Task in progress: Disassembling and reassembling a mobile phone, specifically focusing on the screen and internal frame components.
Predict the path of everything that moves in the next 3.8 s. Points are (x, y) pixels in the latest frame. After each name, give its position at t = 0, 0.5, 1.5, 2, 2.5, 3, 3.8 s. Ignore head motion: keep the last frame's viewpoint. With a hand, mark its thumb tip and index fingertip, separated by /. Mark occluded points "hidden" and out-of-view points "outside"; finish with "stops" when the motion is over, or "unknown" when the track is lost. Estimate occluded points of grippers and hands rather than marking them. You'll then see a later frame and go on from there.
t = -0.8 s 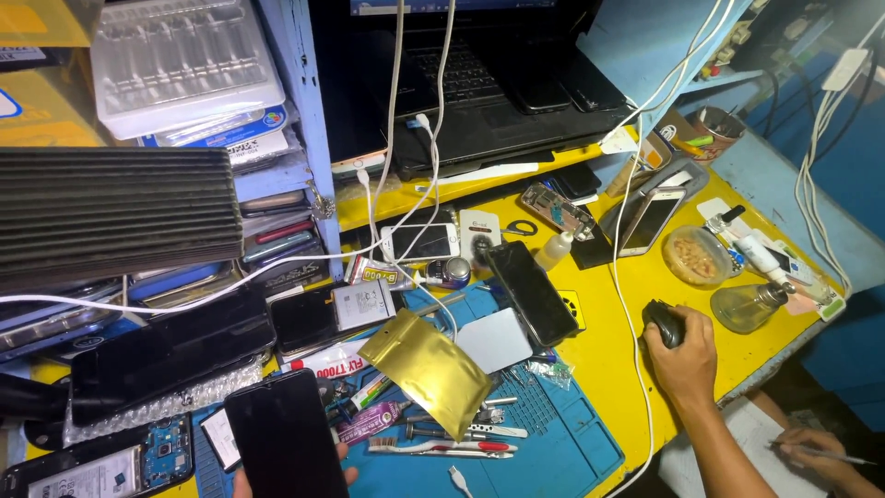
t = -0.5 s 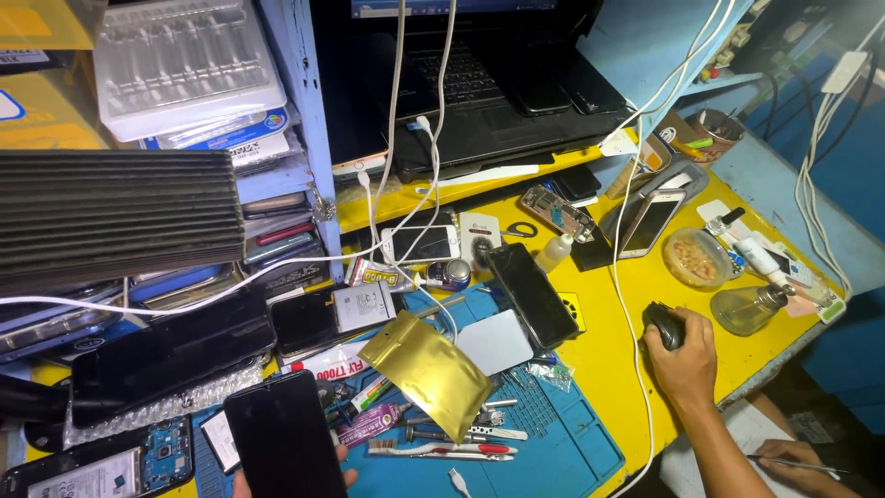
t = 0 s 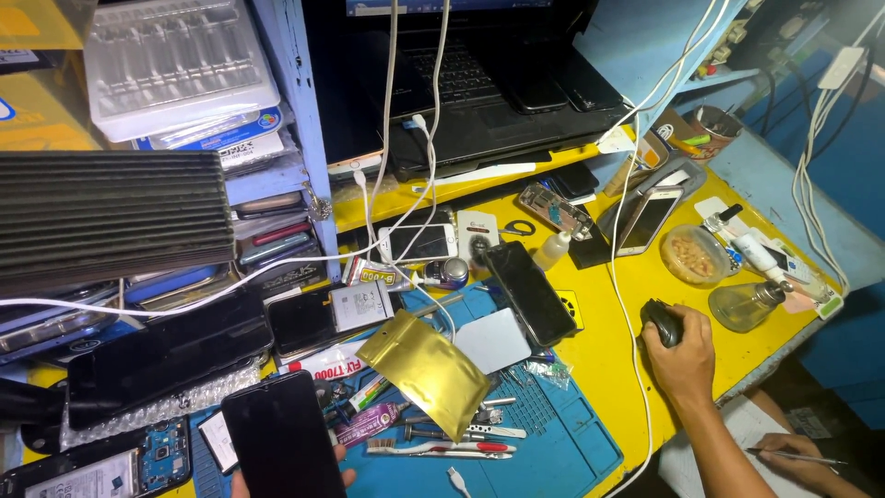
black smartphone: (283, 441) (284, 442) (283, 443) (284, 443) (287, 442) (288, 443) (294, 459)
left hand: (249, 446)/(313, 427) (248, 446)/(313, 426) (250, 438)/(317, 429) (249, 445)/(313, 427) (247, 452)/(314, 427) (243, 458)/(311, 428) (244, 470)/(316, 432)
right hand: (648, 326)/(670, 310) (645, 327)/(671, 308) (648, 328)/(674, 304) (646, 328)/(673, 308) (646, 328)/(672, 310) (643, 331)/(663, 308) (638, 334)/(650, 307)

